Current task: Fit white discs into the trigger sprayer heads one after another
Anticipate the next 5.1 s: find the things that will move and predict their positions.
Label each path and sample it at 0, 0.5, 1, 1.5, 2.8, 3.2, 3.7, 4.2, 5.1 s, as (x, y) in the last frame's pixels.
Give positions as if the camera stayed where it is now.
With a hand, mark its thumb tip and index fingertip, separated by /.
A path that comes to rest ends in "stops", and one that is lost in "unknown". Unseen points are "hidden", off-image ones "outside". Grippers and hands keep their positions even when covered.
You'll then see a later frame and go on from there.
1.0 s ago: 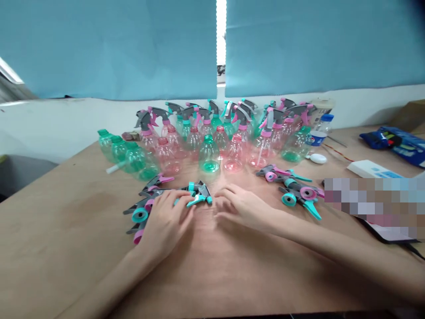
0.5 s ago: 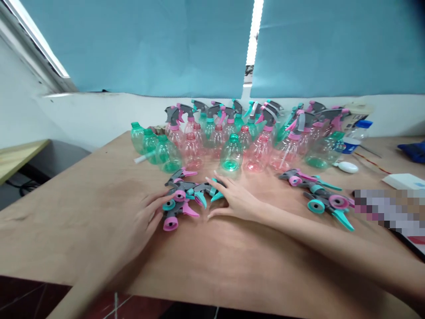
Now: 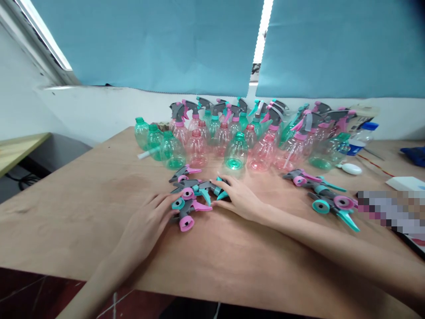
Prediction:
teal and grey trigger sprayer head: (178, 205) (165, 207) (160, 193) (157, 207) (281, 204) (283, 197) (269, 192) (276, 192) (283, 194)
left hand: (176, 209)/(186, 198) (168, 213)/(169, 201) (167, 195)/(160, 184) (169, 207)/(156, 191) (294, 232)/(303, 210) (289, 217)/(299, 204) (275, 201)/(276, 188) (277, 202)/(281, 189) (280, 203)/(290, 190)
right hand: (213, 203)/(211, 181) (204, 204)/(208, 181) (211, 203)/(192, 182) (194, 270)/(191, 207) (290, 193)/(292, 174) (299, 192)/(304, 186) (289, 198)/(284, 194) (286, 207)/(280, 198) (288, 208)/(282, 201)

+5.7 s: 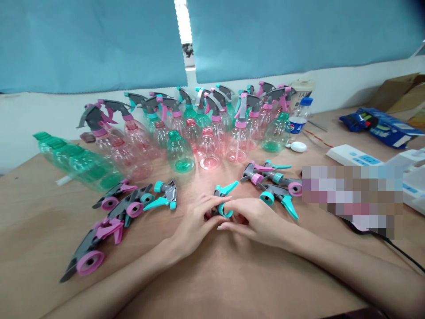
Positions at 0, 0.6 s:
right hand: (223, 227)/(224, 219) (228, 210)/(229, 219)

